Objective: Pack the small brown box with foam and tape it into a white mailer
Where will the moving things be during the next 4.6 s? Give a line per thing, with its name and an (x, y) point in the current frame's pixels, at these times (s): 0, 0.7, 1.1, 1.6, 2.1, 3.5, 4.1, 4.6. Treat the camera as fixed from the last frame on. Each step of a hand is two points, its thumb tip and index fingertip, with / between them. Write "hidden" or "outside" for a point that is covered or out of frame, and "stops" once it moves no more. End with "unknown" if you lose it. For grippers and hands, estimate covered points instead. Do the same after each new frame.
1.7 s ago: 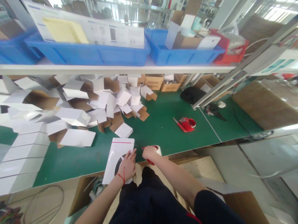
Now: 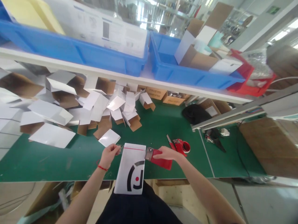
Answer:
white mailer with black logo and red stripe: (131, 168) (131, 168) (131, 168) (132, 169) (131, 169) (121, 180) (122, 180) (129, 182)
red tape dispenser: (160, 159) (157, 156) (157, 157) (157, 157) (157, 157) (142, 165) (151, 164) (156, 165)
left hand: (124, 147)/(121, 151) (121, 145)/(118, 150) (122, 149)/(120, 147) (127, 148)/(126, 152) (127, 146)/(125, 149) (119, 158)/(119, 155) (118, 157)/(118, 156) (131, 154)/(129, 159)
right hand: (153, 157)/(160, 159) (152, 155)/(158, 157) (152, 155)/(158, 157) (151, 155)/(155, 159) (153, 156)/(156, 156) (136, 165)/(141, 162) (146, 163)/(149, 162) (150, 164)/(155, 164)

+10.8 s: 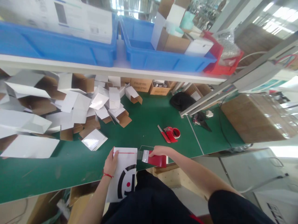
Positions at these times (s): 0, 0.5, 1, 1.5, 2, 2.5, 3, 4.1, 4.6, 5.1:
white mailer with black logo and red stripe: (123, 174) (124, 168) (124, 171) (124, 171) (124, 171) (124, 173) (132, 161) (122, 159) (109, 157) (110, 157)
red tape dispenser: hidden (156, 153) (159, 171) (155, 181) (153, 184) (152, 183) (154, 178) (143, 176) (138, 175) (133, 174)
left hand: (116, 151)/(114, 148) (141, 164)/(142, 164) (143, 159)/(143, 154) (113, 182)/(112, 190) (100, 191)/(98, 199) (110, 184)/(109, 183) (121, 161)/(120, 165) (109, 157)/(111, 164) (103, 157)/(101, 156) (103, 157)/(103, 160)

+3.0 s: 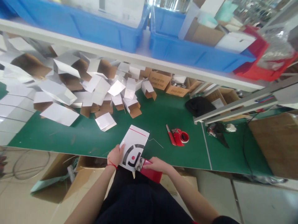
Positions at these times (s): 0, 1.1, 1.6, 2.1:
white mailer with black logo and red stripe: (133, 148) (124, 144) (114, 138) (114, 138)
red tape dispenser: (149, 170) (140, 165) (135, 163) (131, 160)
left hand: (124, 145)/(121, 149) (114, 139)/(114, 146) (109, 137)/(108, 136) (109, 136)/(108, 140)
right hand: (144, 167)/(150, 170) (134, 162)/(140, 163) unknown

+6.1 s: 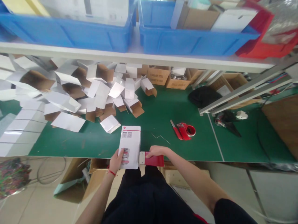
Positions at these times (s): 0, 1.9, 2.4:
white mailer with black logo and red stripe: (130, 147) (123, 146) (121, 149)
left hand: (122, 149)/(123, 150) (136, 163)/(141, 159) unknown
right hand: (147, 158)/(153, 158) (143, 156)/(144, 158) unknown

